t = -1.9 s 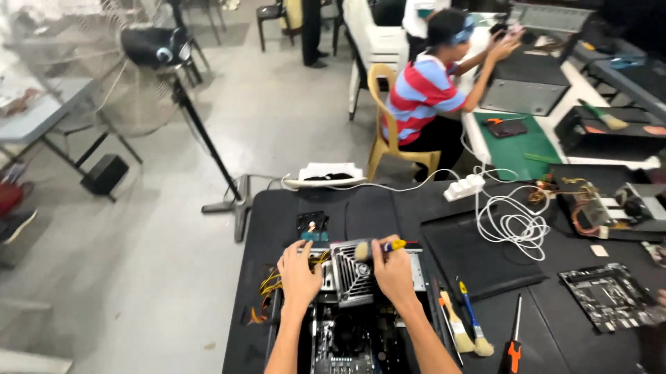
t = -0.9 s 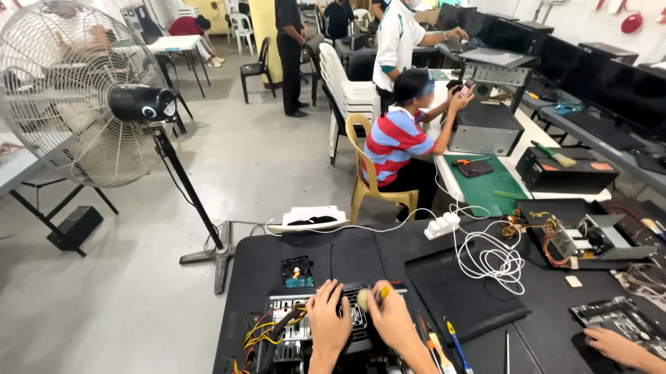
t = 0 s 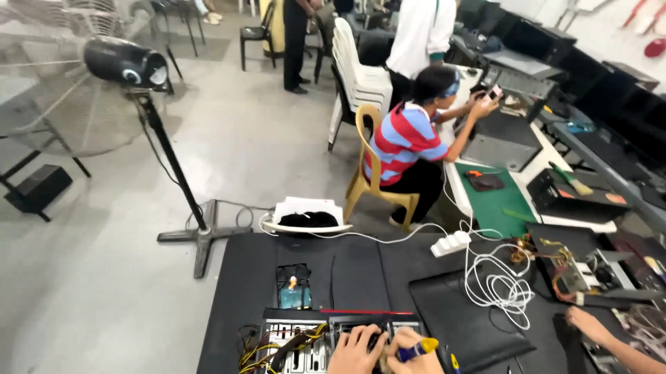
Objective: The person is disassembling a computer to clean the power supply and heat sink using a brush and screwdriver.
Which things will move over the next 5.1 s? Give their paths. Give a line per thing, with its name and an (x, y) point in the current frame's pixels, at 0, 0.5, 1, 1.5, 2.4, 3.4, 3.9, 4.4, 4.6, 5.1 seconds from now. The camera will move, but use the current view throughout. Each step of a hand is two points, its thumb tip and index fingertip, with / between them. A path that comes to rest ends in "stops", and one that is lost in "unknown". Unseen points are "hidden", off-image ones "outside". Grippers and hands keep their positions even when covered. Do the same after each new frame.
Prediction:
brush with blue and yellow handle: (407, 354) (397, 355) (395, 348) (408, 345) (398, 330) (372, 338) (343, 345) (418, 295) (383, 306) (354, 336)
black power supply with cable bundle: (359, 339) (364, 347) (365, 357) (366, 356) (366, 352) (367, 357) (365, 355) stops
left hand: (386, 352)/(386, 335) outside/(389, 347) outside/(383, 332) outside/(386, 338) outside/(363, 320) outside/(342, 305) outside/(332, 314) outside/(309, 312) (302, 352)/(289, 314) (285, 326)/(291, 311)
right hand: (392, 356)/(393, 357) (390, 352)/(386, 348) (387, 360)/(390, 359) (393, 359)/(396, 356) (388, 347)/(392, 345) (360, 357)/(364, 353) (340, 354)/(345, 352) (413, 318)/(419, 314) (381, 333)/(399, 334) outside/(375, 347)

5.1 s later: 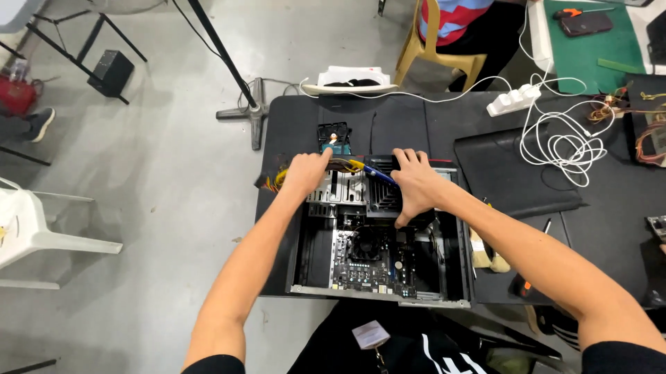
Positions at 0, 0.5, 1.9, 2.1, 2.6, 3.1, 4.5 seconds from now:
brush with blue and yellow handle: (382, 176) (370, 68) (419, 87) (444, 143) (350, 198) (519, 228) (430, 202)
black power supply with cable bundle: (395, 190) (373, 96) (402, 122) stops
left hand: (321, 172)/(326, 159) (296, 58)/(305, 62) (336, 111)/(345, 82) (329, 126)/(319, 109) (302, 194)/(297, 184) (302, 194)/(297, 185) (347, 240)/(351, 238)
right hand: (398, 231)/(403, 186) (383, 119)/(376, 86) (409, 98)/(419, 105) (426, 143)/(422, 145) (346, 200)/(343, 196) (511, 213)/(503, 208) (420, 240)/(406, 241)

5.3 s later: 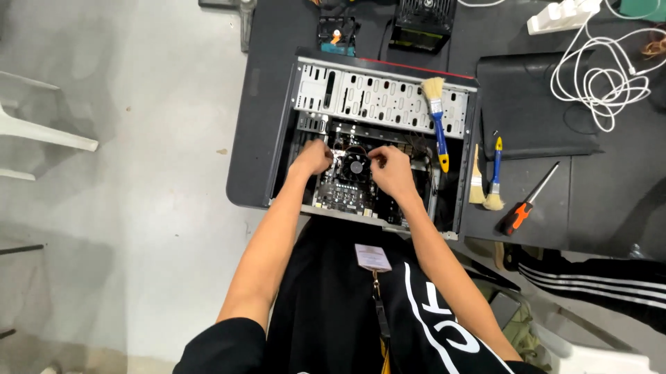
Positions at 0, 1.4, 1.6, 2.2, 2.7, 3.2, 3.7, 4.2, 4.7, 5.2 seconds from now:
left hand: (328, 160)/(330, 157) (347, 149)/(347, 147) (353, 158)/(348, 152) (330, 182)/(336, 160) (334, 173)/(330, 164) (345, 149)/(342, 147) (338, 161)/(332, 154) (347, 167)/(334, 157) (347, 169)/(333, 161) (343, 169)/(330, 164)
right hand: (374, 161)/(369, 154) (377, 172)/(373, 166) (374, 177)/(372, 167) (360, 186)/(362, 150) (361, 185)/(361, 152) (359, 187)/(359, 152) (380, 178)/(375, 169) (376, 175)/(377, 172) (377, 183)/(379, 174) (375, 181)/(373, 177)

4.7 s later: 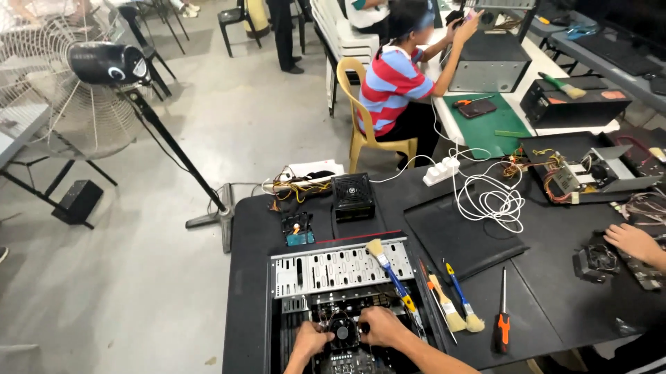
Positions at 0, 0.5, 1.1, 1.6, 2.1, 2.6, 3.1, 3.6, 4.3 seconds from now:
brush with blue and yellow handle: (392, 275) (392, 275) (392, 275) (392, 275) (389, 259) (395, 264) (393, 286) (553, 292) (511, 289)
CPU heat sink with black fan: (342, 331) (341, 334) (324, 326) (330, 314) (327, 321) (336, 323) (344, 279) (352, 244) (301, 357)
left hand: (333, 333)/(319, 330) (330, 334)/(317, 334) (324, 317)/(317, 324) (317, 305)/(320, 300) (308, 309)/(331, 305) (312, 304)/(335, 297) (313, 272)/(339, 263) (326, 235)/(351, 210) (291, 369)/(297, 312)
right hand: (363, 338)/(362, 329) (360, 337)/(358, 334) (339, 334)/(343, 333) (342, 317)/(343, 299) (372, 275)/(380, 272) (386, 259)/(391, 260) (393, 276)/(388, 264) (528, 306)/(496, 289) (457, 278)/(433, 289)

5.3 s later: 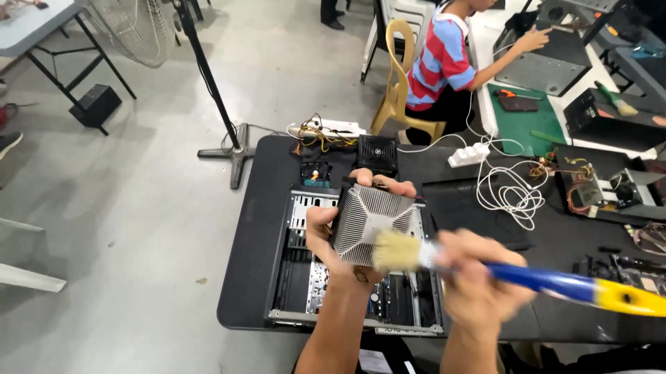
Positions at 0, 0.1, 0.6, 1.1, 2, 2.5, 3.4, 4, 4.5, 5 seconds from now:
brush with blue and yellow handle: (520, 275) (535, 219) (515, 275) (517, 297) (473, 288) (478, 298) (580, 239) (578, 259) (580, 251) (489, 288)
CPU heat sink with black fan: (373, 225) (372, 218) (377, 214) (377, 204) (376, 200) (381, 201) (401, 236) (398, 247) (399, 235) (411, 219)
left hand: (333, 213)/(364, 188) (333, 208)/(363, 185) (349, 195)/(377, 173) (344, 196)/(371, 174) (369, 202)/(354, 181) (372, 207)/(369, 178) (384, 233)/(410, 212) (382, 251)/(415, 232) (387, 213)/(415, 212) (401, 189)/(414, 187)
right hand: (500, 239)/(471, 246) (492, 204)/(463, 217) (475, 250)/(453, 255) (484, 278)/(477, 278) (442, 251)/(422, 262) (460, 262)/(441, 277) (564, 230)/(527, 255) (545, 250)/(534, 286) (543, 254)/(522, 272) (457, 262)/(434, 282)

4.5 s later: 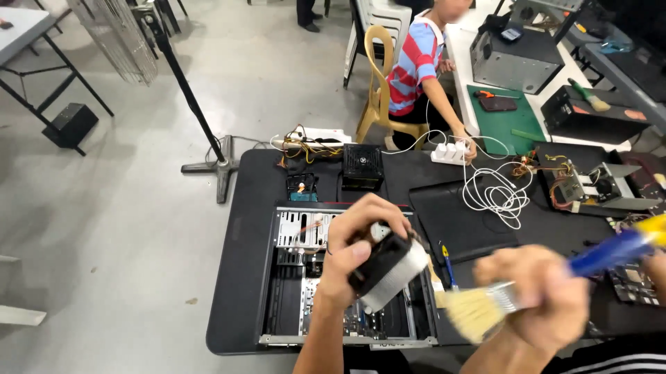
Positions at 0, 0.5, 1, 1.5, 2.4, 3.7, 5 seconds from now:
brush with blue and yellow handle: (572, 270) (484, 322) (470, 231) (469, 219) (543, 267) (494, 316) (588, 273)
CPU heat sink with black fan: (388, 269) (399, 249) (423, 247) (425, 235) (388, 240) (413, 246) (410, 241)
left hand: (374, 248)/(403, 240) (386, 221)/(400, 213) (447, 237)/(434, 192) (390, 231)/(411, 171) (378, 237)/(394, 210) (433, 259)/(422, 215) (442, 243)/(421, 203)
right hand: (536, 275)/(516, 292) (449, 296)/(428, 310) (457, 233)/(438, 235) (458, 213)/(439, 223) (467, 244)/(460, 244) (422, 291)/(425, 272) (543, 262)/(511, 263)

